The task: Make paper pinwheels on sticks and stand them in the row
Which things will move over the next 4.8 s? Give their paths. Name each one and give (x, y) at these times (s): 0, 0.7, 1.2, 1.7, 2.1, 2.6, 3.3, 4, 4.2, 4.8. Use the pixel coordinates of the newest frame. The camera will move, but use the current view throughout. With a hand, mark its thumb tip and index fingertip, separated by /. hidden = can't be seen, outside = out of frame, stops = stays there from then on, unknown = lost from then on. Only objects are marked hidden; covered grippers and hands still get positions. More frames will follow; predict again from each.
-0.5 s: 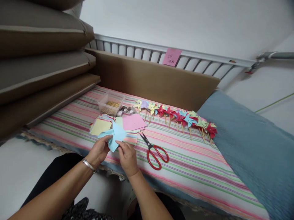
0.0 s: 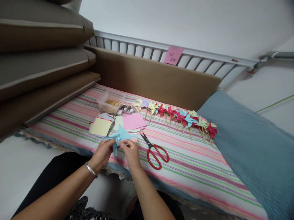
light blue paper pinwheel: (119, 137) (122, 138) (119, 138) (121, 147) (126, 141) (127, 140) (116, 135) (117, 137) (119, 136) (121, 137)
left hand: (119, 140)/(118, 141) (122, 141)/(122, 140) (119, 140)/(118, 141) (122, 146)/(120, 147) (123, 143)/(124, 143) (124, 141)/(124, 142) (115, 134)/(114, 134) (118, 138)/(117, 140) (119, 138)/(117, 142) (121, 140)/(120, 141)
right hand: (120, 142)/(119, 145) (123, 141)/(124, 145) (131, 137)/(132, 134) (121, 147)/(120, 144) (126, 140)/(126, 138) (126, 140)/(126, 138) (125, 142)/(126, 139) (119, 141)/(118, 144) (121, 140)/(120, 144) (122, 140)/(123, 145)

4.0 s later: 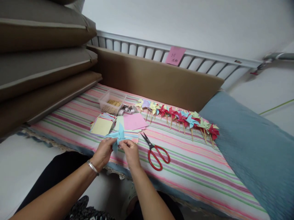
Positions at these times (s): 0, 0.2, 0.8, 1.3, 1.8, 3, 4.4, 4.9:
light blue paper pinwheel: (119, 137) (120, 137) (122, 137) (119, 136) (123, 143) (127, 124) hidden hidden
left hand: (119, 139)/(118, 140) (121, 139)/(118, 142) (123, 140)/(122, 141) (119, 136)/(119, 137) (124, 144)/(119, 146) (127, 123)/(126, 124) unknown
right hand: (120, 142)/(119, 144) (122, 141)/(121, 145) (124, 141)/(124, 145) (131, 137)/(131, 137) (123, 146)/(122, 144) (127, 128)/(126, 129) (127, 105)/(129, 106) (129, 105)/(130, 106)

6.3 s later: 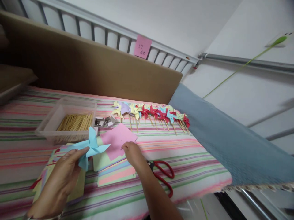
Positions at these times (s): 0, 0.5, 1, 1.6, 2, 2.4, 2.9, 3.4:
light blue paper pinwheel: (91, 149) (89, 149) (93, 149) (104, 148) (109, 149) stops
left hand: (89, 148)/(87, 149) (89, 148)/(86, 151) (92, 147)/(89, 148) (104, 149)/(99, 153) (109, 151)/(104, 157) (107, 151)/(102, 158) (108, 151)/(103, 158) (108, 151)/(105, 157)
right hand: (126, 148)/(122, 151) (123, 151)/(120, 155) (125, 153)/(121, 155) (116, 153)/(113, 155) (113, 154)/(110, 155) stops

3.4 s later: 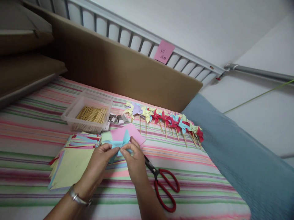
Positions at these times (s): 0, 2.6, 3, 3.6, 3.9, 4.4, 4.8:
light blue paper pinwheel: (120, 145) (123, 149) (123, 150) (122, 150) (121, 149) stops
right hand: (123, 150)/(121, 151) (122, 148)/(123, 150) (124, 150)/(123, 151) (124, 151)/(124, 153) (124, 150)/(124, 152) (126, 148)/(128, 141) (127, 149)/(124, 144)

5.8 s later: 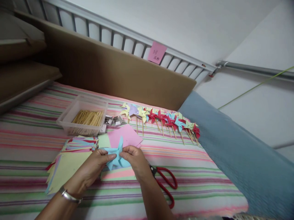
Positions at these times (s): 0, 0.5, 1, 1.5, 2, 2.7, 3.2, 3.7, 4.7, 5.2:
light blue paper pinwheel: (117, 155) (118, 154) (116, 154) (114, 149) (118, 151) (120, 153) (126, 150) (125, 150) (126, 150) (123, 153)
small metal thumbtack: hidden hidden hidden (113, 148) hidden hidden hidden hidden hidden (122, 153)
left hand: (118, 155)/(117, 158) (120, 153)/(118, 154) (119, 155)/(115, 153) (114, 148)/(111, 151) (119, 153)/(115, 154) (121, 155)/(117, 153) (117, 152)/(117, 144) (116, 153)/(120, 147) (119, 153)/(123, 147) (123, 153)/(122, 153)
right hand: (120, 153)/(121, 153) (125, 150)/(123, 141) (123, 151)/(117, 148) (126, 147)/(126, 142) (121, 154)/(117, 147) (120, 154)/(119, 151) (126, 149)/(125, 145) (125, 149)/(125, 147) (126, 149)/(125, 146) (122, 152)/(121, 151)

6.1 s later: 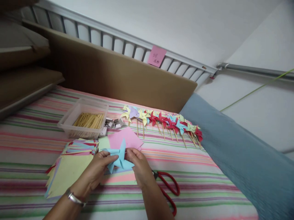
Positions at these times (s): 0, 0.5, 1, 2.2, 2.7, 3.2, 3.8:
light blue paper pinwheel: (119, 157) (117, 160) (122, 166) (104, 152) (113, 158) (125, 164) (119, 165)
thin wooden stick: hidden hidden hidden hidden (126, 162) (129, 152) (124, 156)
left hand: (121, 155)/(120, 155) (118, 157)/(119, 158) (114, 167)/(118, 166) (103, 155)/(98, 158) (110, 157)/(110, 156) (128, 163)/(128, 166) (119, 163)/(122, 163)
right hand: (127, 150)/(124, 151) (121, 152)/(120, 154) (105, 121)/(104, 120) (87, 105)/(85, 99) (129, 151)/(125, 147) (131, 154)/(130, 155) (124, 157)/(124, 157)

